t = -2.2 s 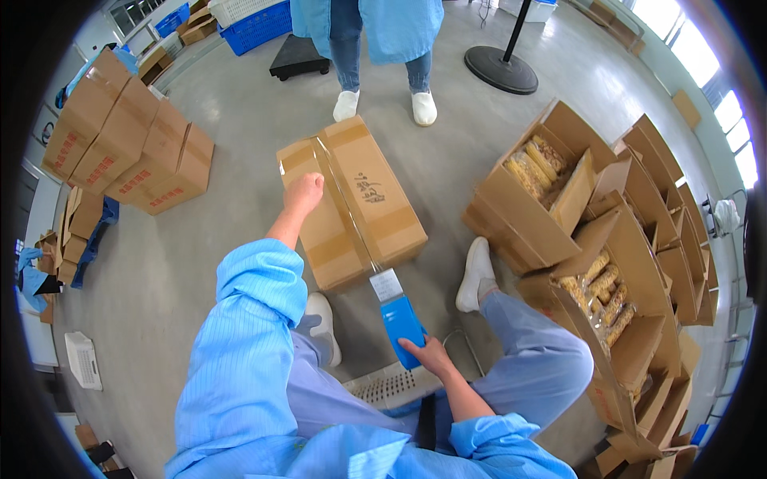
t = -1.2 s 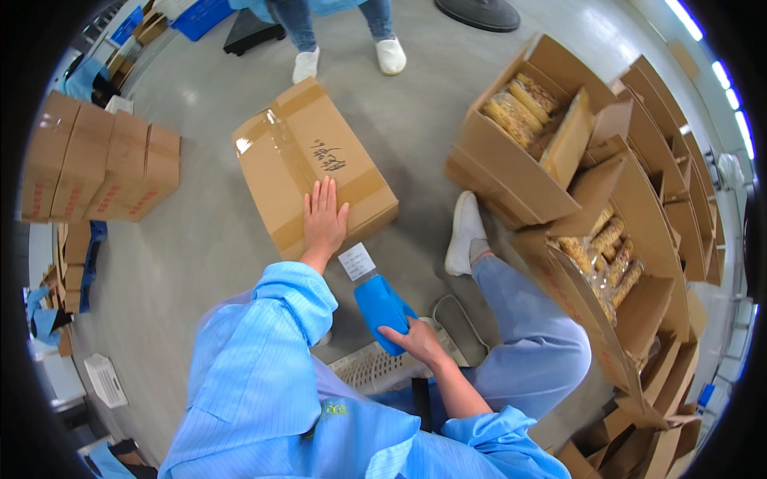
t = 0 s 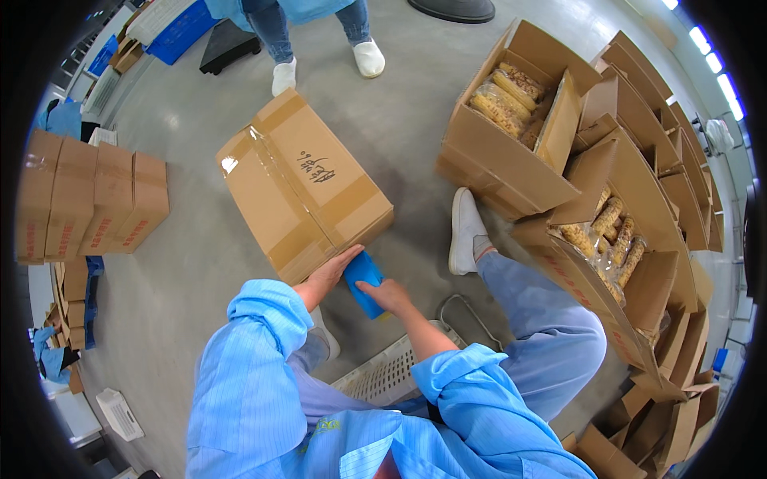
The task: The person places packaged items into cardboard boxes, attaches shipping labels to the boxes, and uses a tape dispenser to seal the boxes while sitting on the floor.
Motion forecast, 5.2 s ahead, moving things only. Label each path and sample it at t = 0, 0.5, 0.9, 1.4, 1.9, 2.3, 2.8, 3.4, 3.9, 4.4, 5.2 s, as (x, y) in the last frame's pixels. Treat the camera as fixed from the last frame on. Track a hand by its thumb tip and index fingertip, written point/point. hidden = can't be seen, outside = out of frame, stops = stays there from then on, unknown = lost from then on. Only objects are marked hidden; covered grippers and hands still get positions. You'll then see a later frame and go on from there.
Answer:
taped cardboard box with black handwriting: (304, 187) (304, 187) (304, 187) (304, 187) (304, 187) (304, 187) (310, 171) (300, 191) (244, 269) (223, 278) (215, 283)
blue tape dispenser: (366, 283) (412, 305) (449, 312) (443, 298) (425, 300) (437, 297) (438, 197) (412, 174) (316, 223) (308, 220) (606, 333)
left hand: (338, 273)/(357, 253) (338, 287)/(349, 269) (344, 281)/(348, 267) (354, 198)/(327, 177) (291, 128)/(262, 123) (324, 138)/(314, 128) (331, 129)/(327, 123) (258, 124)/(250, 129) (175, 236)/(173, 238) (229, 303)/(210, 298) (241, 346)/(245, 336)
right hand: (358, 284)/(379, 291) (406, 307)/(427, 312) (451, 324)/(462, 321) (443, 313)/(451, 310) (430, 318)/(430, 317) (440, 316)/(436, 321) (413, 222)/(445, 214) (396, 185)/(398, 184) (295, 249)/(307, 240) (291, 260)/(314, 238) (584, 348)/(608, 339)

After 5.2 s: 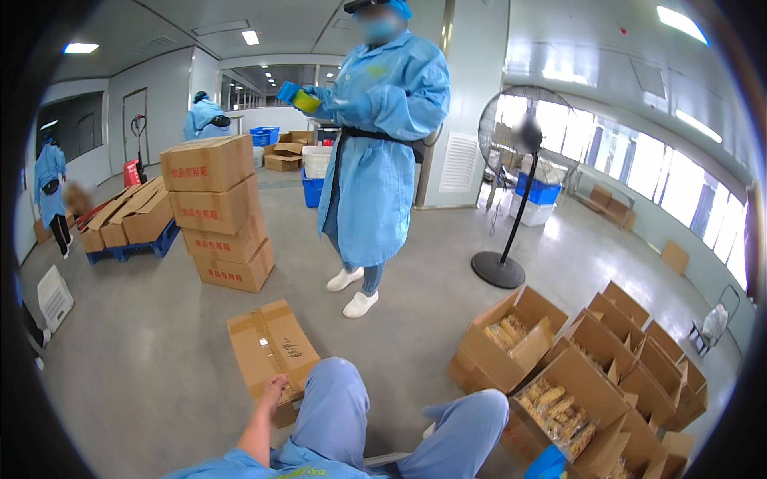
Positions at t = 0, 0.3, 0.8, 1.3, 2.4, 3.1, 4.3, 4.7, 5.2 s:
blue tape dispenser: (548, 465) outside outside outside hidden hidden hidden hidden hidden
cardboard box of packaged corn: (506, 341) (506, 341) (506, 341) (506, 341) (502, 341) (440, 353) (437, 358) stops
stack of white paper labels: hidden (373, 118) (373, 118) (373, 118) (373, 118) (373, 118) (373, 118) (373, 118) (349, 194)
left hand: (285, 378)/(288, 378) (292, 366)/(297, 366) (306, 336)/(311, 337) (371, 326)/(372, 328) (469, 328)/(465, 331) (391, 358)/(375, 363) (312, 216)/(324, 220) (307, 164)/(312, 185) (308, 186)/(315, 183)
right hand: (527, 476)/(551, 471) outside outside outside (509, 362)/(516, 368) (477, 389)/(481, 392) (475, 367)/(477, 364) (476, 367)/(478, 363) (472, 371)/(473, 367)

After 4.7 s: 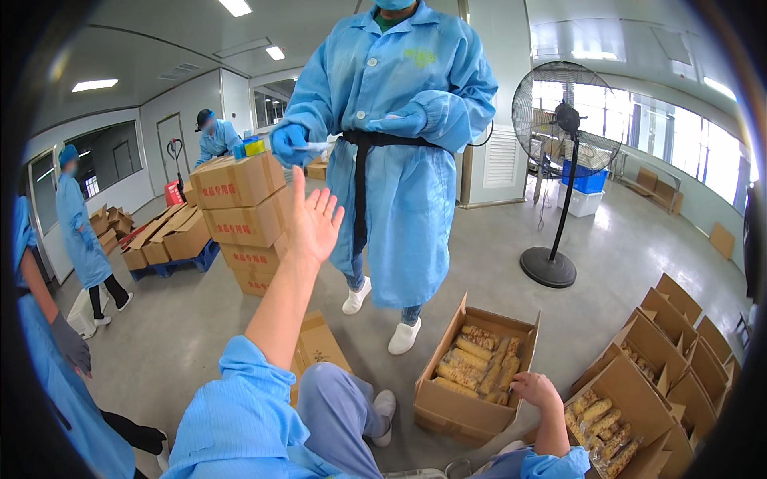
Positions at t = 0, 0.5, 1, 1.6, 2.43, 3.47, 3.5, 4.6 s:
stack of white paper labels: (312, 146) (314, 203) (335, 276) outside (283, 442) (358, 436) (359, 436) (306, 452)
left hand: (298, 175)/(319, 195) (314, 197)/(323, 192) (337, 272)/(351, 261) outside (285, 434)/(292, 436) (362, 438)/(362, 437) (361, 439)/(361, 438) (309, 452)/(305, 453)
right hand: (515, 385)/(518, 379) (510, 389)/(512, 384) (502, 390)/(503, 386) (459, 413)/(459, 402) (460, 420)/(462, 409) (471, 435)/(468, 428) (470, 434)/(468, 428) unknown

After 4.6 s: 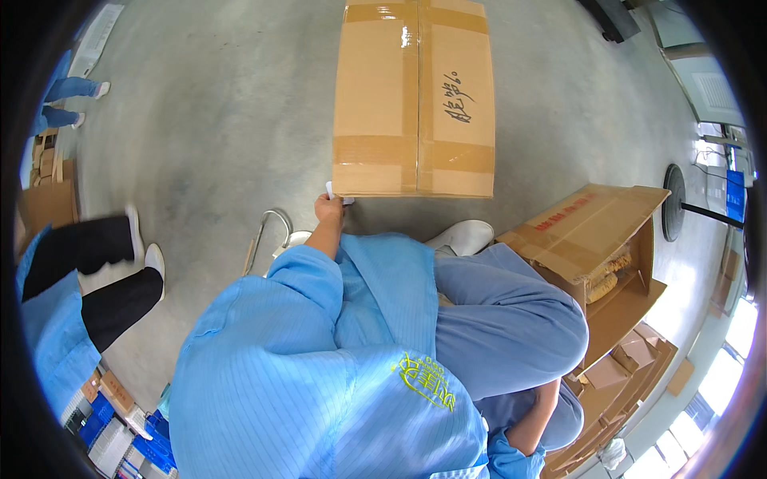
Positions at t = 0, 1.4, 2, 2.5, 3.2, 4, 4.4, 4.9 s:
cardboard box of packaged corn: (587, 257) (587, 257) (593, 258) (562, 237) (553, 238) (545, 235) (561, 236) (551, 231)
stack of white paper labels: (337, 194) (347, 212) hidden hidden hidden hidden hidden hidden
left hand: (340, 196)/(334, 194) (330, 175)/(335, 177) (582, 325)/(603, 304) (568, 266)/(583, 246) (569, 266)/(582, 248) (566, 254)/(578, 240) (567, 255)/(573, 247) (585, 255)/(605, 252)

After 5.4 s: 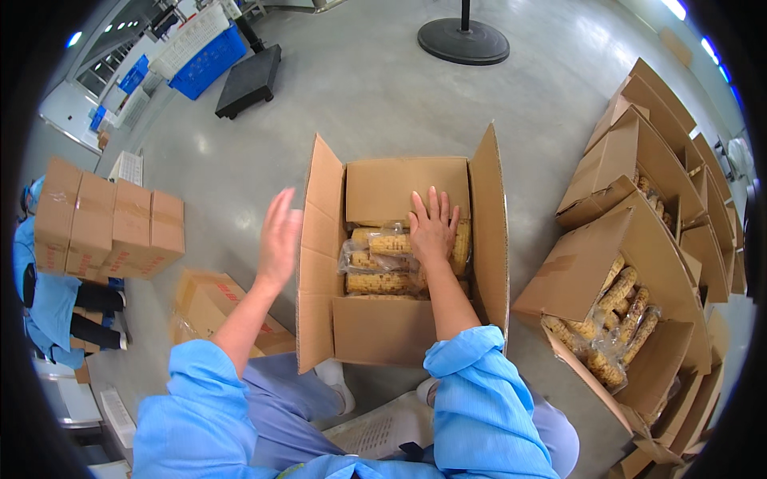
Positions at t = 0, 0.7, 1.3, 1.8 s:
left hand: (329, 237)/(325, 214) (381, 252)/(374, 228) (405, 251)/(387, 221) (413, 254)/(391, 220)
right hand: (412, 216)/(417, 195) (543, 178)/(549, 156) (416, 248)/(422, 224) (446, 250)/(475, 230)

